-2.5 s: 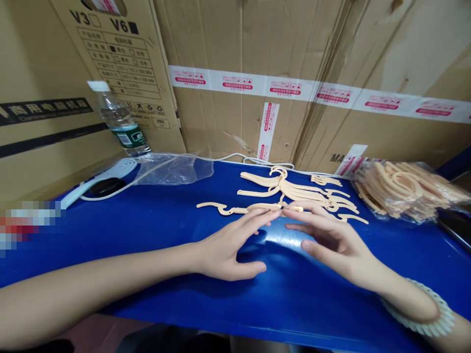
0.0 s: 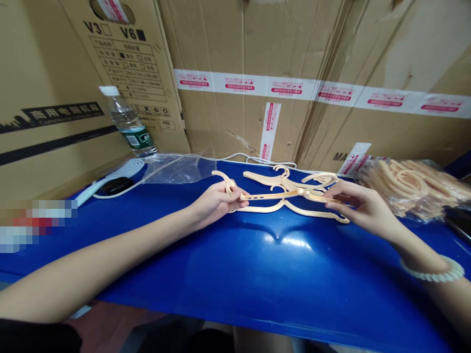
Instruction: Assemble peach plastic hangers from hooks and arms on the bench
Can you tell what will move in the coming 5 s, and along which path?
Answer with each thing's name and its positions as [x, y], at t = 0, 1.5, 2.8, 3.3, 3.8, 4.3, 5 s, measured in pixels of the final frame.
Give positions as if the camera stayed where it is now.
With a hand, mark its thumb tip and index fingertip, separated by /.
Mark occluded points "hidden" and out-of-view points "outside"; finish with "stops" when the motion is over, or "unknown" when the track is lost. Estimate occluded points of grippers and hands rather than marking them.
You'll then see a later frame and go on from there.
peach hanger body with hook: [298, 191] [286, 211] [286, 207] stops
peach hanger arm piece: [227, 182] [218, 221] [221, 207] stops
left hand: [247, 193]/[239, 194] [256, 268]/[281, 259] [247, 297]/[295, 239] [242, 299]/[304, 253] [246, 302]/[305, 255] [250, 304]/[307, 257] [252, 305]/[307, 254]
right hand: [326, 204]/[324, 201] [324, 227]/[328, 229] [282, 259]/[275, 263] [281, 264]/[279, 270] [281, 264]/[276, 268] [279, 261]/[276, 268] [282, 261]/[281, 269]

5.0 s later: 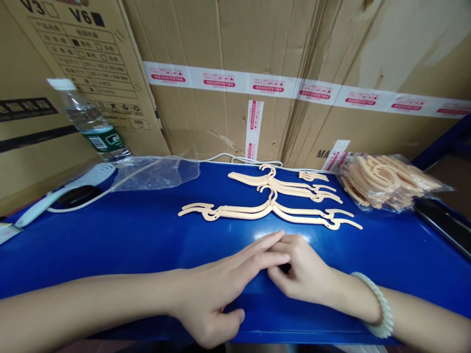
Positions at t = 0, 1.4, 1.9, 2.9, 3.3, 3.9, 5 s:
peach hanger body with hook: [270, 182] [270, 182] [270, 182] [270, 182] [271, 183] [286, 179] [280, 192]
peach hanger arm piece: hidden [309, 177] [306, 165] [221, 192] [214, 183] [200, 179] [203, 182]
left hand: [237, 317]/[292, 257] [249, 289]/[285, 263] [250, 279]/[281, 252] [238, 207]/[226, 202] [227, 193]/[216, 185] [224, 183]/[220, 183] [225, 189]/[219, 192]
right hand: [269, 264]/[268, 273] [309, 185]/[302, 178] [310, 179]/[298, 166] [297, 201]/[287, 196] [299, 195]/[301, 197] [311, 192]/[310, 189] [308, 197]/[305, 195]

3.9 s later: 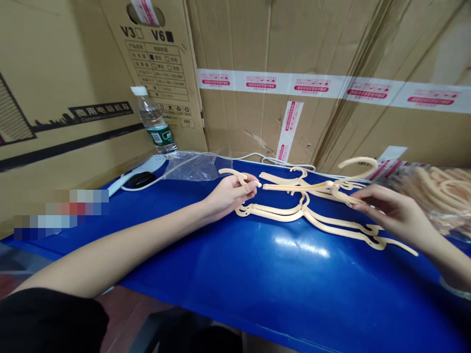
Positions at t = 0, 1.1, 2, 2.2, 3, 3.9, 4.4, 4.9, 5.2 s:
peach hanger body with hook: [324, 187] [319, 200] [312, 179] [316, 173] [304, 224] [306, 219] stops
peach hanger arm piece: [240, 178] [242, 181] [230, 180] [234, 178] [239, 209] [239, 209] [239, 209] [239, 209] [240, 203]
left hand: [262, 184]/[256, 184] [260, 190]/[254, 193] [255, 185]/[246, 186] [257, 188]/[252, 187] [286, 282]/[291, 256] [283, 283]/[298, 253] [283, 282]/[300, 253] [281, 271]/[289, 234] [278, 251]/[275, 213]
right hand: [353, 205]/[351, 201] [349, 210]/[346, 207] [344, 212]/[344, 208] [349, 211]/[348, 206] [352, 242]/[353, 247] [351, 239]/[358, 241] [354, 237]/[363, 240] [356, 222]/[353, 215] [339, 231]/[329, 219]

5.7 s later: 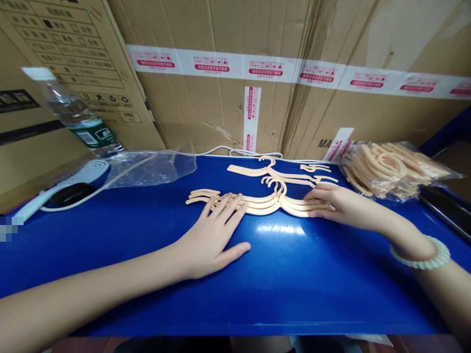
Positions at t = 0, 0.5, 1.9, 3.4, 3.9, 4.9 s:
peach hanger arm piece: [309, 169] [309, 169] [309, 169] [310, 160] [275, 188] [220, 194]
left hand: [249, 245]/[248, 205] [250, 256]/[268, 249] [242, 238]/[251, 248] [249, 254]/[260, 250] [258, 258]/[273, 225] [241, 202]/[231, 211]
right hand: [309, 211]/[304, 204] [307, 212]/[297, 205] [297, 245]/[289, 246] [309, 164]/[303, 160] [284, 202]/[292, 190] [295, 177]/[290, 176]

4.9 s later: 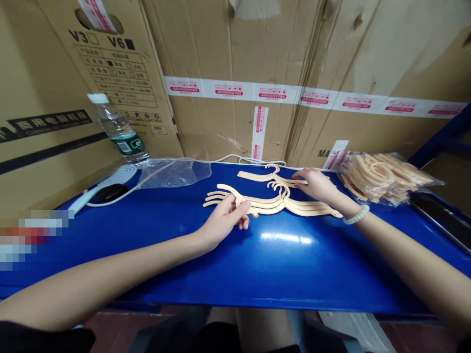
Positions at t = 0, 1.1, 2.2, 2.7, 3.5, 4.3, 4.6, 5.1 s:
peach hanger body with hook: [274, 177] [294, 183] [287, 179] [289, 187] [286, 208] [283, 206] stops
peach hanger arm piece: [235, 194] [224, 180] [216, 183] [229, 209] [222, 208] [222, 204] stops
left hand: [255, 199]/[245, 207] [241, 186]/[234, 188] [240, 190]/[231, 192] [264, 249]/[273, 248] [266, 252]/[270, 233] [265, 249]/[268, 227] [265, 248]/[267, 225] [264, 250]/[272, 236]
right hand: [296, 182]/[292, 181] [310, 193]/[310, 190] [308, 196]/[309, 194] [317, 204]/[322, 204] [313, 215]/[315, 215] [311, 210]/[303, 205] [309, 209]/[302, 204] [303, 218]/[303, 214]

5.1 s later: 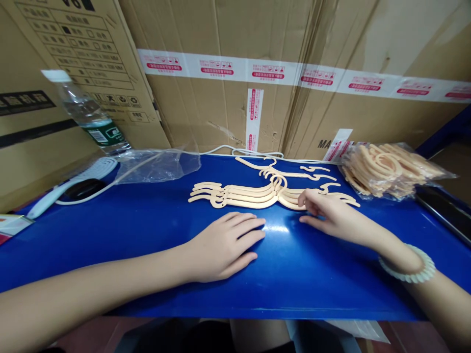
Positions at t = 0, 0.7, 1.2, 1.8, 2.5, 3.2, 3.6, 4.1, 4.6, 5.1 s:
peach hanger body with hook: [272, 167] [272, 167] [272, 167] [272, 167] [272, 167] [272, 167] [272, 167] [272, 167] [272, 166] [278, 157]
peach hanger arm piece: [314, 169] [314, 169] [314, 169] [314, 169] [314, 169] [309, 166] [302, 161] [236, 210] [211, 189] [207, 184]
left hand: [256, 255]/[265, 237] [248, 239]/[262, 250] [244, 239]/[258, 254] [243, 233]/[258, 247] [252, 241]/[261, 245] [255, 246]/[263, 248] [253, 246]/[263, 248] [255, 222]/[257, 219] [236, 190]/[232, 204] [231, 185]/[226, 195]
right hand: [301, 216]/[301, 211] [292, 230]/[291, 232] [292, 230]/[293, 233] unknown

